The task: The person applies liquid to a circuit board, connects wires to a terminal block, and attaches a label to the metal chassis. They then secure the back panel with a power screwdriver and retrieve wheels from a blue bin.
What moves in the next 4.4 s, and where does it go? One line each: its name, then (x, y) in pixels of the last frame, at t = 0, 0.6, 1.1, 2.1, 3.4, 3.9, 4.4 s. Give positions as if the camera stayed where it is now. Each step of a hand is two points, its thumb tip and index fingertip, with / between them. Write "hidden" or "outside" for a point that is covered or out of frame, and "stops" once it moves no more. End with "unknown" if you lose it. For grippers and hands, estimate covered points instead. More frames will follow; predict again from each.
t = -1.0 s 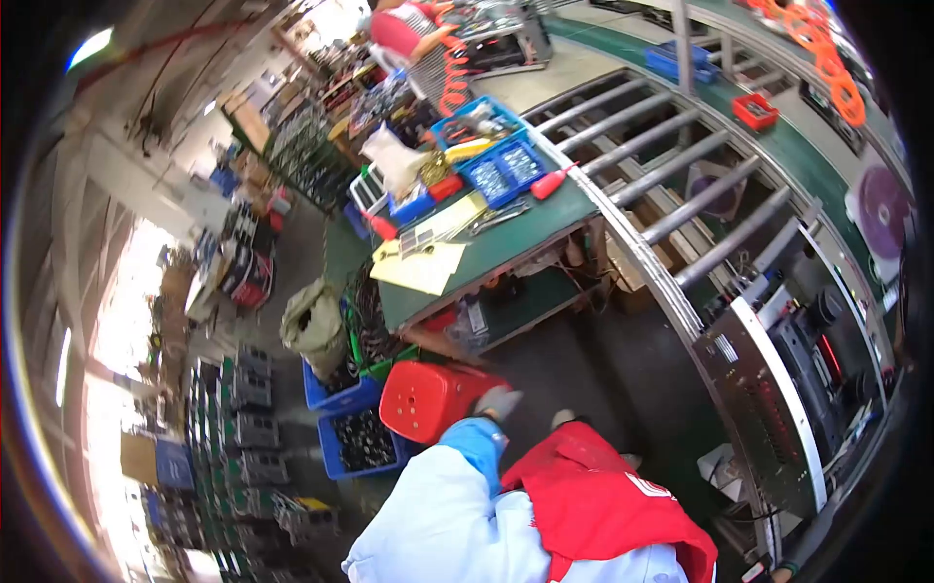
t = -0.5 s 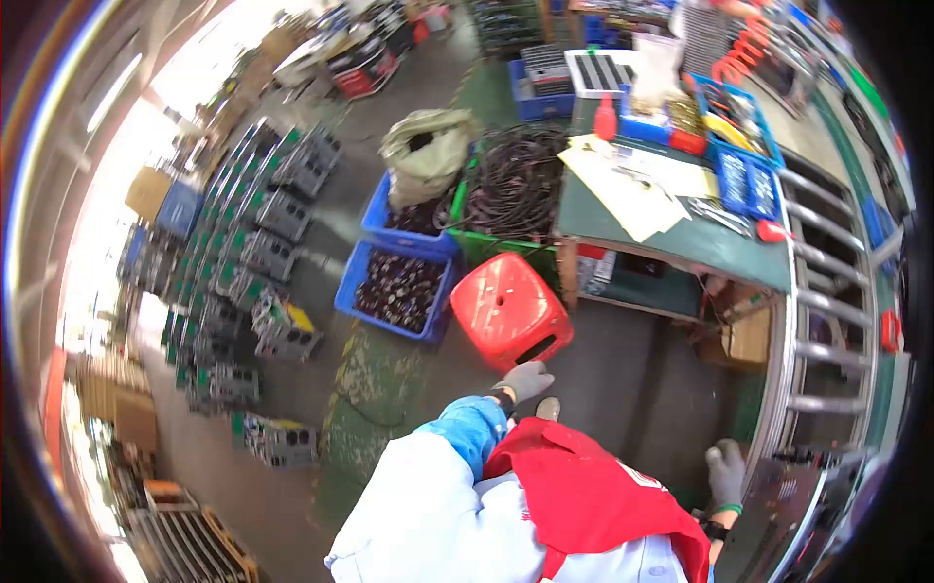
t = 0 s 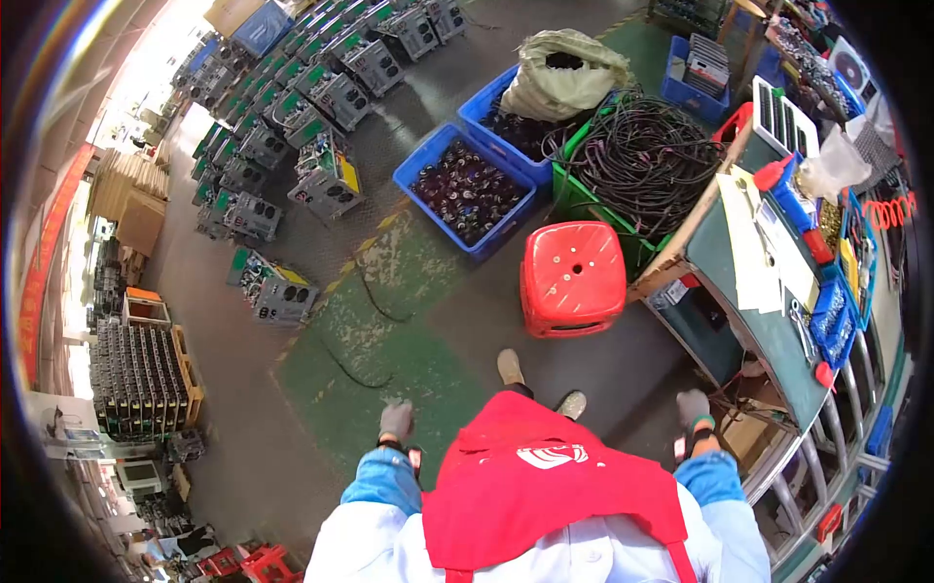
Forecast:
left hand: (411, 417)/(408, 414) (351, 297)/(354, 303) (375, 255)/(377, 264) (417, 213)/(417, 221) (482, 181)/(487, 180) (473, 188)/(475, 189) (450, 199)/(447, 196)
right hand: (679, 403)/(680, 401) (544, 241)/(548, 250) (526, 116)/(533, 121) (528, 169)/(530, 157) (467, 190)/(472, 191) (467, 185)/(473, 191) (469, 206)/(470, 208)

